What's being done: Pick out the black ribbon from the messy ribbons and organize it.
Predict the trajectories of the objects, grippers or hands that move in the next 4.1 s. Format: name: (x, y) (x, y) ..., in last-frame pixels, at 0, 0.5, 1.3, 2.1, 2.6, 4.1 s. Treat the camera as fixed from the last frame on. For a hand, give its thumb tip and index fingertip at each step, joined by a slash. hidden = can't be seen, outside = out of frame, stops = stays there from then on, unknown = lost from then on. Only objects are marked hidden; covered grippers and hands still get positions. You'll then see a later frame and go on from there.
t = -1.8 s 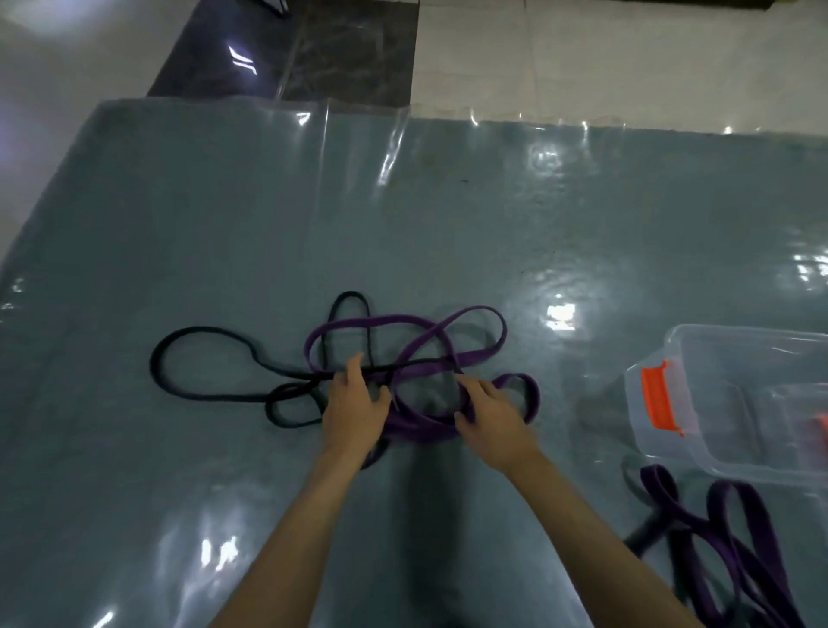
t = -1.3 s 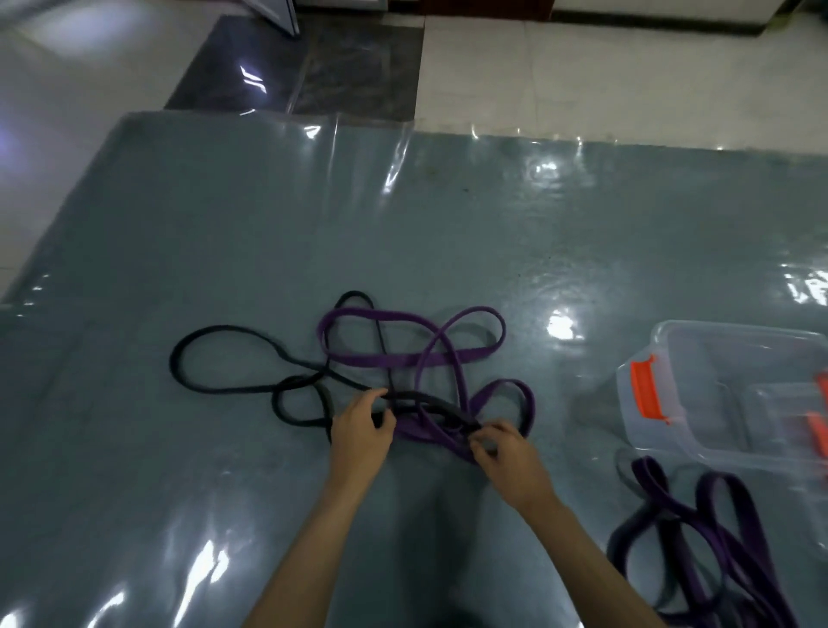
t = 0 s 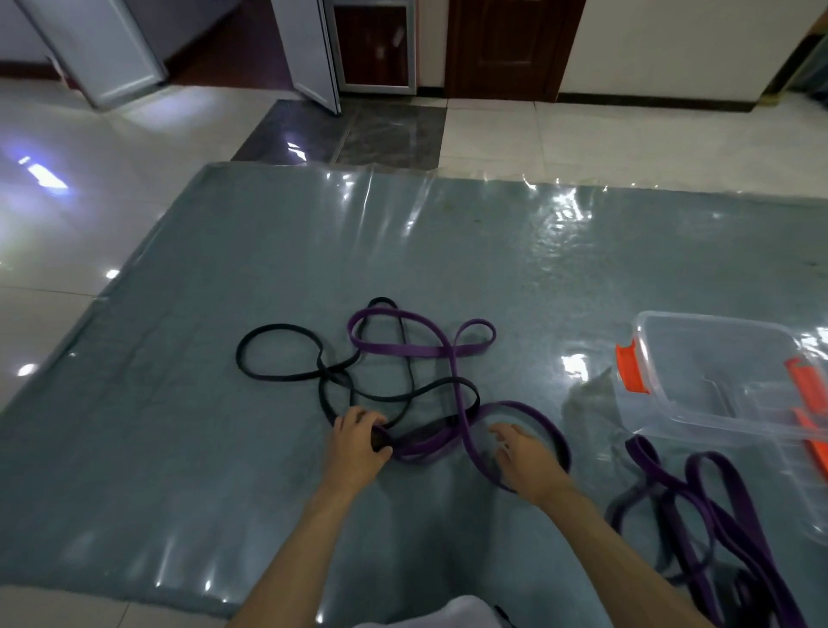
purple ribbon: (455, 395) (455, 401) (453, 414) (453, 457) (478, 457) (478, 409)
left hand: (389, 447)/(384, 422) (386, 413)/(370, 429) (415, 403)/(410, 401) (464, 476)/(444, 456) (431, 430)/(432, 397) (479, 391)/(475, 340)
right hand: (497, 447)/(492, 428) (449, 432)/(463, 418) (486, 464)/(461, 422) (475, 449)/(460, 465) (464, 437)/(464, 438) (473, 358)/(460, 336)

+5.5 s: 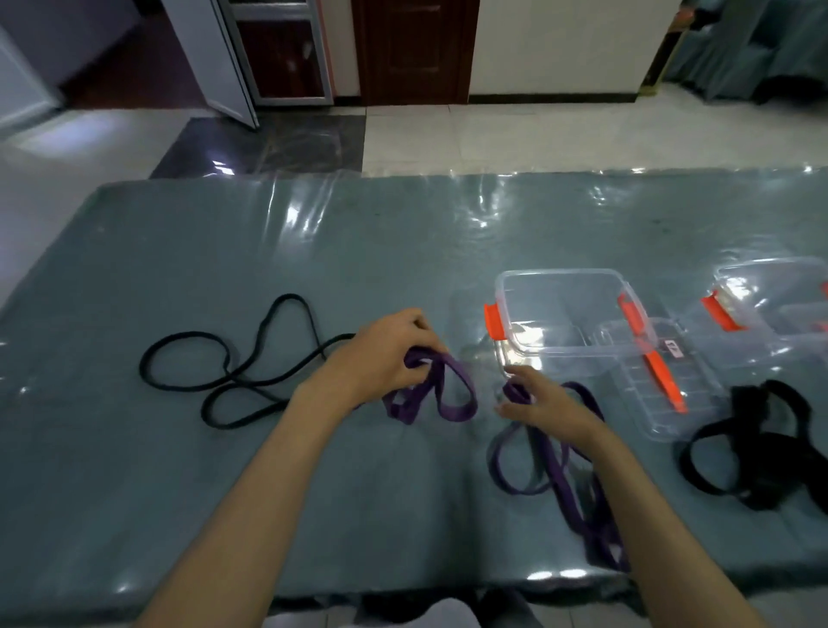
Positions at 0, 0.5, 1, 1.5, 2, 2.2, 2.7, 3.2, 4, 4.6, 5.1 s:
purple ribbon: (430, 382) (521, 377) (587, 412) (556, 425) (550, 424) (586, 418) (570, 431) stops
purple ribbon: (559, 473) (671, 478) (688, 492) (615, 491) (591, 484) (622, 465) hidden hidden hidden hidden hidden
thin black ribbon: (246, 369) (246, 369) (246, 369) (246, 369) (246, 369) (246, 369) (284, 377) (294, 386) (297, 397) (305, 431) (303, 420)
left hand: (428, 368)/(445, 350) (635, 340)/(629, 304) (668, 392)/(638, 338) (550, 465)/(541, 437) (478, 446)/(474, 424) (422, 428)/(422, 407) (272, 415)/(279, 393) (238, 388)/(248, 353) (235, 399)/(242, 375) (237, 434)/(248, 413) (245, 434)/(261, 412)
right hand: (494, 411)/(499, 371) (570, 385)/(570, 335) (641, 366)/(617, 369) (592, 440)/(616, 413) (556, 440)/(594, 399) (514, 439)/(519, 409) (364, 412)/(363, 401) (321, 420)/(313, 367) (321, 418)/(313, 365) (334, 455)/(344, 419) (354, 409)/(351, 399)

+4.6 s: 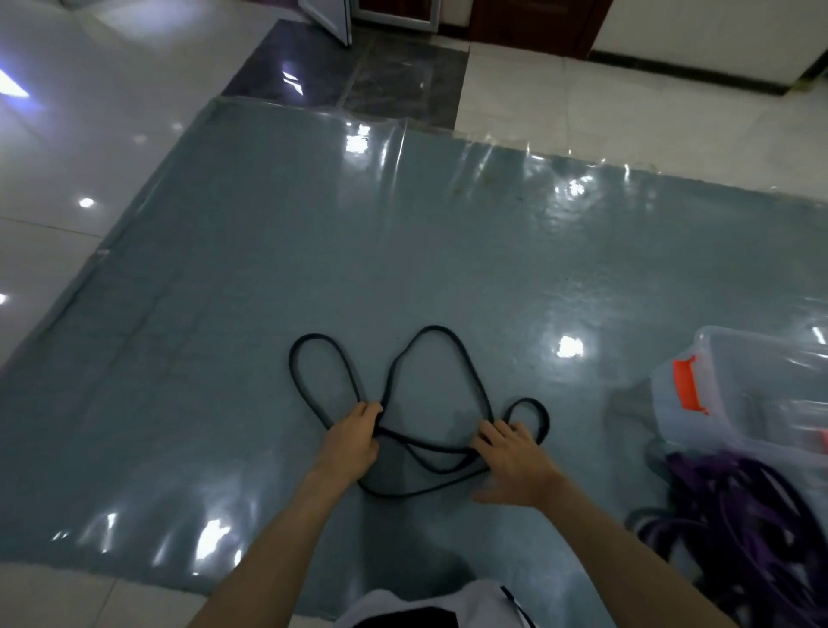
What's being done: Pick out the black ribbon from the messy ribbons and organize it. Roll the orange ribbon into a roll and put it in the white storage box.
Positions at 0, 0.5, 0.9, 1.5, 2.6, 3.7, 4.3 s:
thin black ribbon: (414, 434) (425, 431) (557, 464) outside outside outside outside
left hand: (367, 439)/(377, 416) (388, 451)/(405, 428) (512, 455)/(516, 427) outside outside outside outside
right hand: (476, 493)/(480, 447) (506, 448)/(501, 435) (603, 478)/(627, 469) outside outside outside outside

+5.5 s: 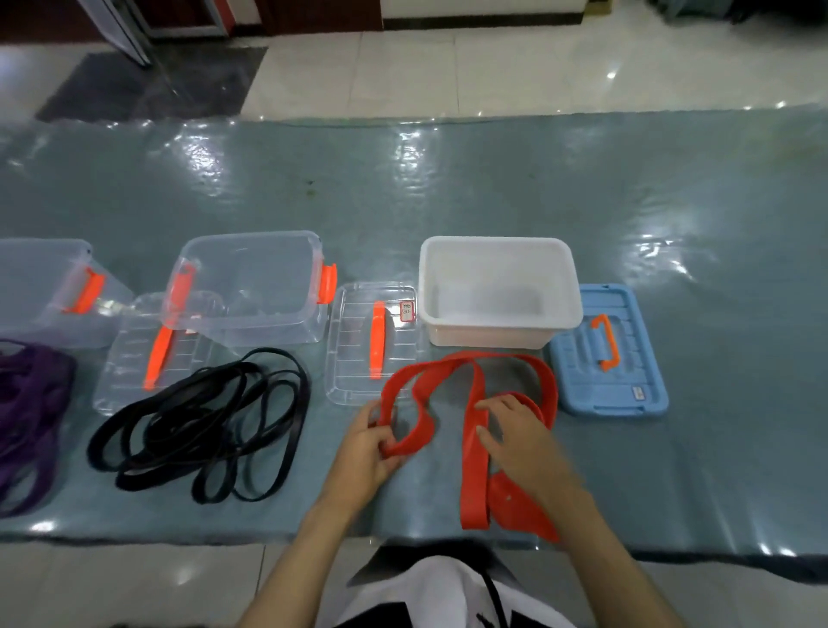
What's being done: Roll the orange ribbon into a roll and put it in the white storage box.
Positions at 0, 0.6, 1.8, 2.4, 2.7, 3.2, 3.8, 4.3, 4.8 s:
orange ribbon: (476, 427) (457, 419) (462, 268) (455, 295) (448, 299) (445, 272) (451, 267) (448, 273) (432, 265)
left hand: (381, 442)/(390, 407) (371, 337)/(369, 291) (441, 280)/(436, 260) (447, 315)/(430, 269) (444, 320)/(434, 275) (437, 283)/(416, 258) (441, 280)/(436, 236) (442, 288)/(441, 244) (409, 269)/(413, 247)
right hand: (481, 430)/(478, 407) (409, 364)/(401, 322) (464, 246)/(433, 258) (457, 276)/(457, 266) (448, 279)/(450, 271) (449, 261)/(442, 276) (459, 265)/(441, 273) (449, 283)/(459, 246) (427, 287)/(440, 267)

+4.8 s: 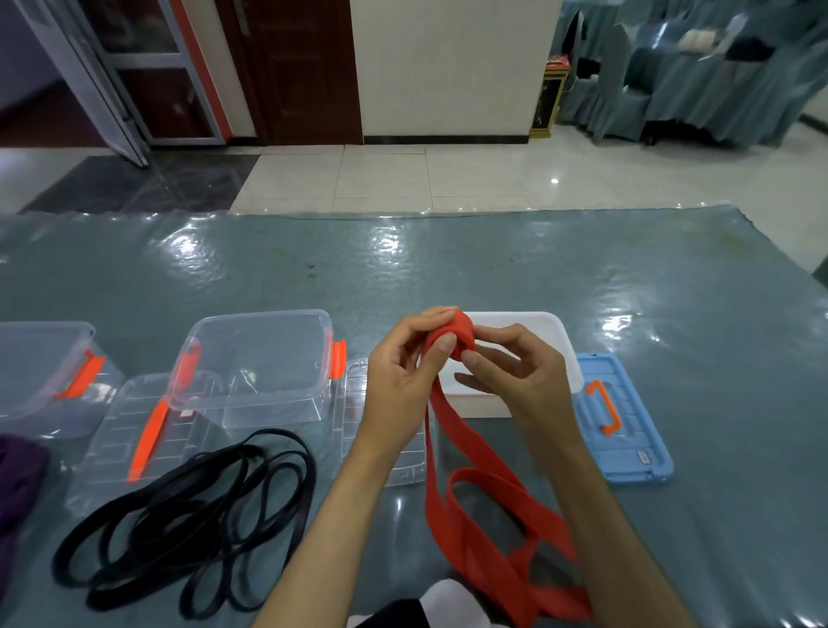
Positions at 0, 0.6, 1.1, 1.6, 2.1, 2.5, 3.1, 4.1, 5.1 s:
orange ribbon: (453, 335) (482, 323) (491, 320) (492, 312) (487, 317) (492, 304) (474, 261) (460, 270) (475, 282)
left hand: (445, 337)/(448, 318) (490, 325)/(466, 281) (493, 339)/(485, 296) (473, 314)/(476, 289) (486, 341)/(470, 300) (484, 317)/(458, 273) (456, 265)/(450, 237) (443, 288)/(431, 256) (467, 296)/(454, 245)
right hand: (468, 351)/(474, 334) (493, 335)/(502, 315) (513, 317)/(516, 316) (504, 321)/(521, 311) (501, 317)/(526, 265) (504, 298)/(522, 250) (490, 266)/(519, 222) (481, 271)/(490, 241) (490, 287)/(507, 262)

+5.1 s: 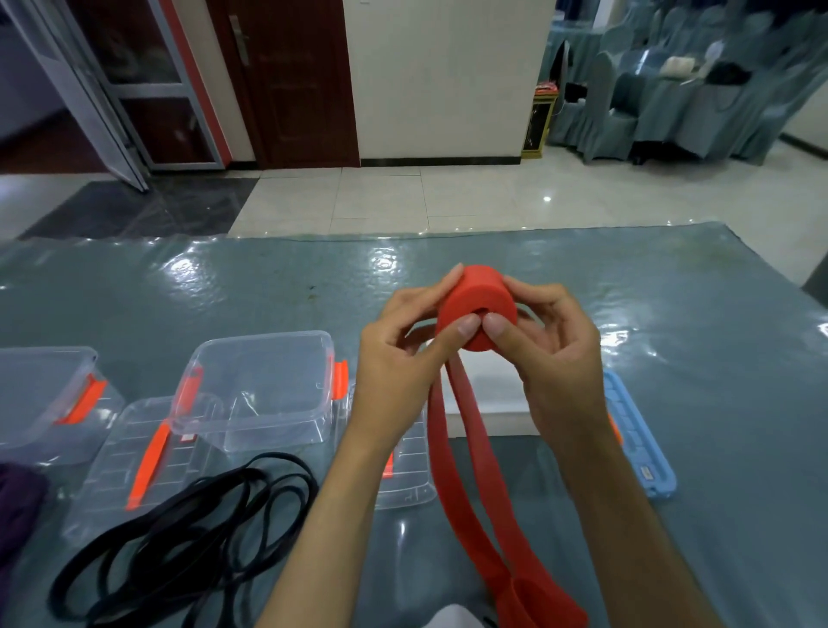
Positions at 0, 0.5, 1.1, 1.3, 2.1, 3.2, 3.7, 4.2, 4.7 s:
orange ribbon: (477, 306) (472, 308) (489, 295) (478, 315) (477, 322) (481, 335) (491, 330) (473, 333) (458, 342)
left hand: (470, 319)/(457, 270) (456, 298)/(436, 268) (471, 317)/(450, 276) (465, 308)/(435, 270) (463, 310)/(444, 276) (477, 347)/(456, 302) (473, 339)/(448, 283) (463, 331)/(427, 273) (445, 325)/(428, 281)
right hand: (492, 310)/(507, 286) (486, 307)/(510, 301) (499, 299)/(520, 268) (490, 321)/(518, 314) (497, 316)/(529, 309) (492, 319)/(501, 304) (511, 313)/(522, 284) (491, 338)/(512, 310) (479, 336)/(512, 326)

